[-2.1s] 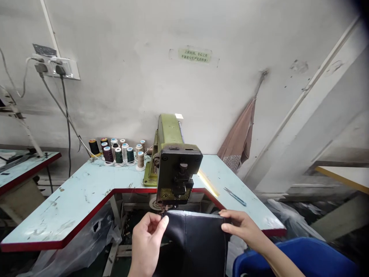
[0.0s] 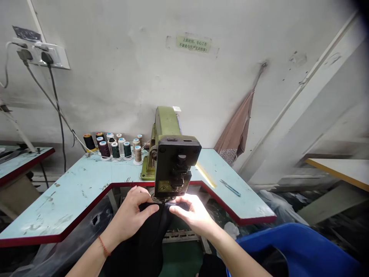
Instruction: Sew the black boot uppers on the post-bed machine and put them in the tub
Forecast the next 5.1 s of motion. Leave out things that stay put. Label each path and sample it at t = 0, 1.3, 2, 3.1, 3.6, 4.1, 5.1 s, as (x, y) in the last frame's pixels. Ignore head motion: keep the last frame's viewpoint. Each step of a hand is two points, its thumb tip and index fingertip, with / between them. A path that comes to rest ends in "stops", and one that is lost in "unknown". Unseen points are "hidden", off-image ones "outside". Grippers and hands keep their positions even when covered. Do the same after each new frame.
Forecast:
black leather boot upper: (149, 239) (153, 246) (167, 244) (147, 249) (133, 254) hidden hidden
left hand: (156, 204)/(148, 209) (160, 206)/(157, 212) (162, 206)/(158, 213) (133, 226)/(129, 219) (137, 259)/(131, 243) unknown
right hand: (171, 206)/(172, 208) (166, 208)/(168, 205) (170, 203)/(173, 204) (157, 212)/(165, 219) (149, 247)/(150, 238) (182, 213)/(182, 219) (177, 218)/(177, 214)

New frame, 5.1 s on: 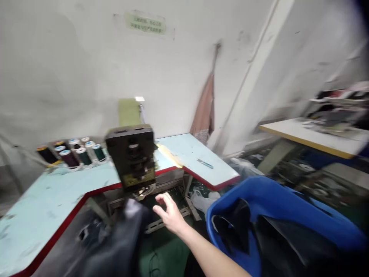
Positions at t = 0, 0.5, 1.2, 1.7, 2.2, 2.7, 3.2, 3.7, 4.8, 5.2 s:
black leather boot upper: (234, 227) (252, 225) (163, 240) (168, 216) (165, 212) (164, 213) (151, 225) (139, 230) (127, 232) (128, 231)
right hand: (159, 203)/(159, 200) (268, 234)/(240, 217) (174, 220)/(175, 221) (187, 191)/(187, 194) (179, 184)/(182, 186) (172, 182)/(175, 179) (157, 189)/(162, 189) (142, 197)/(147, 195) (145, 198)/(150, 197) (141, 199)/(146, 197)

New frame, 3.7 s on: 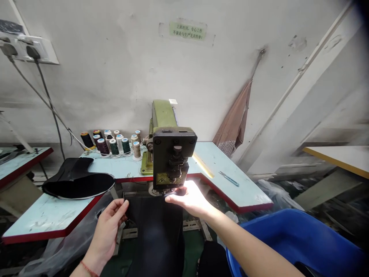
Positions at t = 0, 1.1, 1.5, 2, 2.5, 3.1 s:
black leather boot upper: (159, 231) (148, 229) (150, 229) (153, 236) (160, 233) (172, 228)
left hand: (129, 198)/(127, 201) (147, 196)/(142, 203) (160, 198)/(155, 201) (160, 199)/(157, 202) (158, 199)/(153, 207) (161, 200)/(156, 203)

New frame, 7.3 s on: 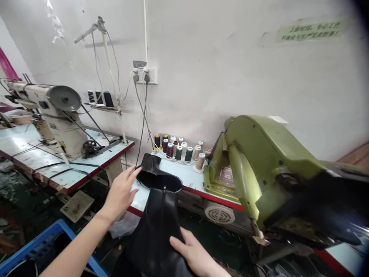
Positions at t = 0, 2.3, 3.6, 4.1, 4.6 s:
black leather boot upper: (157, 235) (163, 201) stops
left hand: (137, 191)/(144, 178) outside (269, 248)/(255, 256) (238, 235)/(224, 235) (217, 222)/(208, 216)
right hand: (171, 237)/(164, 228) outside (337, 276)/outside (302, 258)/(299, 261) (276, 250)/(274, 246)

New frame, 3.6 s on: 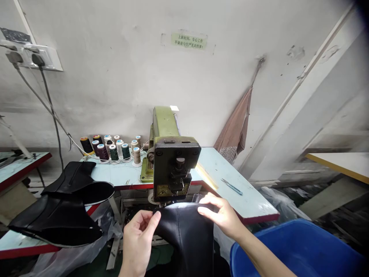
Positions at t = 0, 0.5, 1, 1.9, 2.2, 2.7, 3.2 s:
black leather boot upper: (189, 239) (171, 243) (154, 247) (147, 247) (147, 248) (153, 234) (157, 254)
left hand: (160, 212)/(155, 223) (139, 214)/(134, 219) (124, 211)/(124, 209) (141, 210)/(138, 221) (158, 212)/(150, 213) (159, 209)/(154, 215) (163, 212)/(157, 215)
right hand: (198, 206)/(200, 211) (181, 207)/(181, 209) (164, 211)/(165, 208) (169, 214)/(168, 210) (165, 213)/(168, 212) (168, 214)/(168, 211) (166, 211)/(169, 211)

